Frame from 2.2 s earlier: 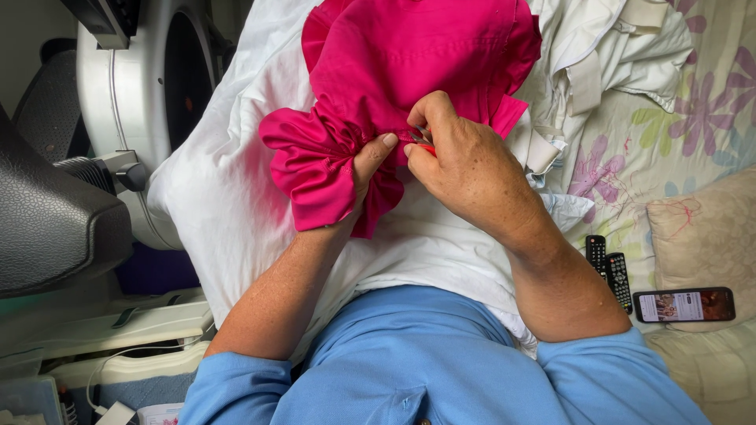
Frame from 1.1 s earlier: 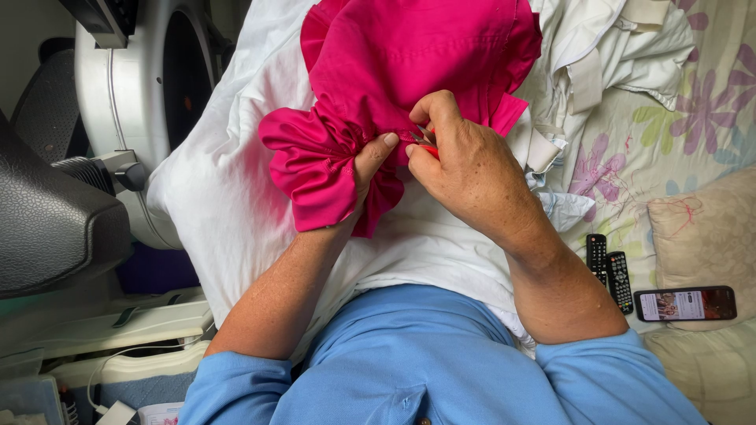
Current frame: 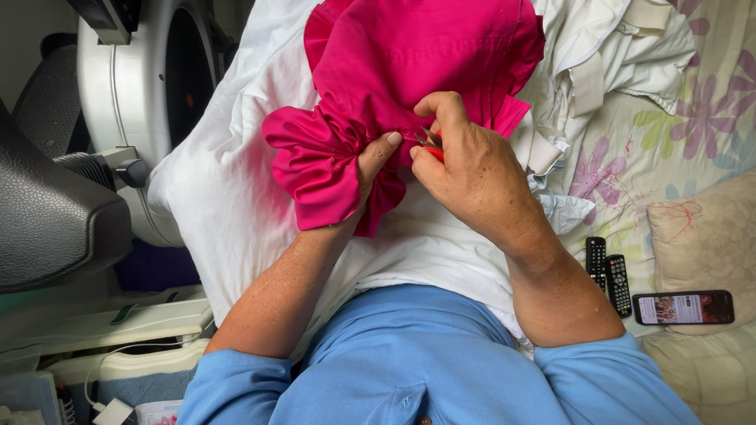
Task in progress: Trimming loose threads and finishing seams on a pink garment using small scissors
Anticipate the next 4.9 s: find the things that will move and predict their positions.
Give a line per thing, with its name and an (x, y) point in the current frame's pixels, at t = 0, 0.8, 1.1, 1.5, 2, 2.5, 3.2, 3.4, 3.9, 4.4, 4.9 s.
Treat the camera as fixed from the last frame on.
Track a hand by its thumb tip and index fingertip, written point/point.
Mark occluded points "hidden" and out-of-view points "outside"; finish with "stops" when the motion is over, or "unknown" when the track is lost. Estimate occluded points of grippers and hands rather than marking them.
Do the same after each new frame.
small red-handled scissors: (433, 149) (433, 147) (434, 145) (435, 146) (434, 145) (437, 139) (448, 152) (448, 148) (449, 165) (565, 165) (556, 198)
left hand: (400, 133)/(382, 134) (396, 134)/(383, 127) (397, 134)/(385, 125) (399, 134)/(386, 127) (396, 134)/(380, 132) (404, 138)/(383, 132) (393, 129)/(369, 125) (400, 132)/(382, 133) (392, 126)/(377, 124) (377, 118)/(369, 97) (377, 125)/(384, 104)
right hand: (421, 151)/(425, 109) (419, 150)/(424, 106) (420, 149)/(427, 101) (420, 152)/(426, 102) (418, 154)/(422, 103) (416, 155)/(419, 103) (418, 138)/(424, 126) (421, 128)/(415, 128) (418, 123)/(417, 120) (559, 111)/(560, 113) (538, 148)/(539, 156)

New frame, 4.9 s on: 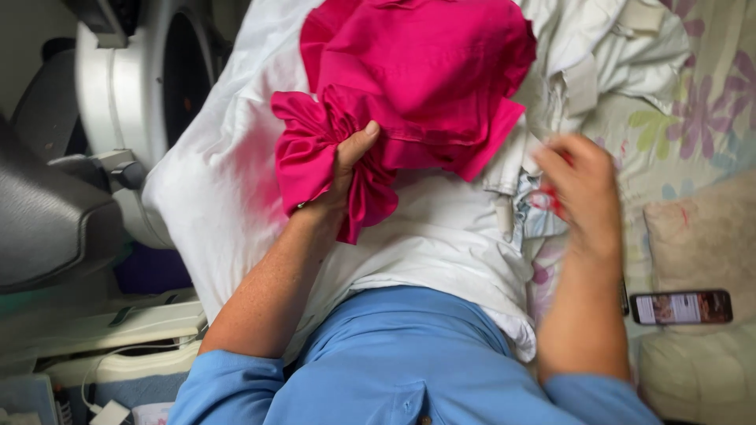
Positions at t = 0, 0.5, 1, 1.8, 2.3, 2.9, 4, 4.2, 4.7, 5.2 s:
small red-handled scissors: (550, 198) (528, 180) (498, 157) (442, 148) (429, 139) (429, 140) (431, 141) (430, 141) (430, 143) (430, 148)
left hand: (375, 126)/(382, 106) (359, 124)/(364, 105) (341, 147)/(346, 133) (329, 155)/(334, 143) (331, 158)/(337, 147) (334, 159)/(338, 151) (340, 161)/(345, 158) (341, 162)/(346, 159) (344, 163)/(349, 163) (346, 162)/(350, 164)
right hand: (532, 150)/(534, 158) (354, 105)/(368, 108) (470, 124)/(474, 127) (423, 152)/(427, 142) (413, 148)/(424, 143) (412, 149)/(424, 146) (413, 148)/(423, 148) (411, 145)/(419, 145) (411, 147)/(416, 147) (409, 149)/(408, 145)

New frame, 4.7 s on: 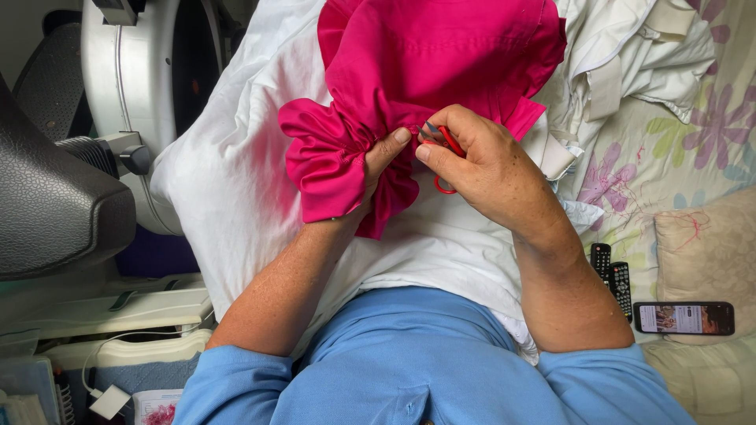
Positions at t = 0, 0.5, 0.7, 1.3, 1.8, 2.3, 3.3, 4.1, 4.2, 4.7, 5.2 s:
small red-handled scissors: (443, 146) (442, 151) (440, 150) (447, 164) (446, 162) (446, 155) (465, 141) (445, 160) stops
left hand: (350, 158)/(355, 158) (352, 157)/(356, 159) (352, 156)/(356, 160) (422, 136)/(422, 147) (437, 135)/(413, 132) (425, 129)/(413, 118) (397, 135)/(404, 122) (350, 151)/(358, 141) stops
right hand: (423, 150)/(428, 150) (421, 151)/(419, 146) (420, 152)/(419, 144) (425, 151)/(434, 125) (424, 152)/(431, 127) (430, 149)/(439, 125) (439, 145)/(451, 114) (431, 165)/(425, 155) stops

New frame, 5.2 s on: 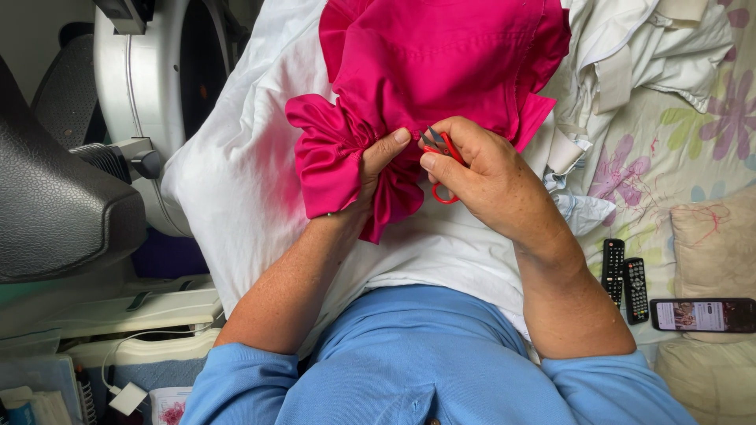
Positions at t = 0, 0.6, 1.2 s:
right hand: (427, 160)/(420, 150) (426, 153)/(418, 145) (425, 149)/(434, 124)

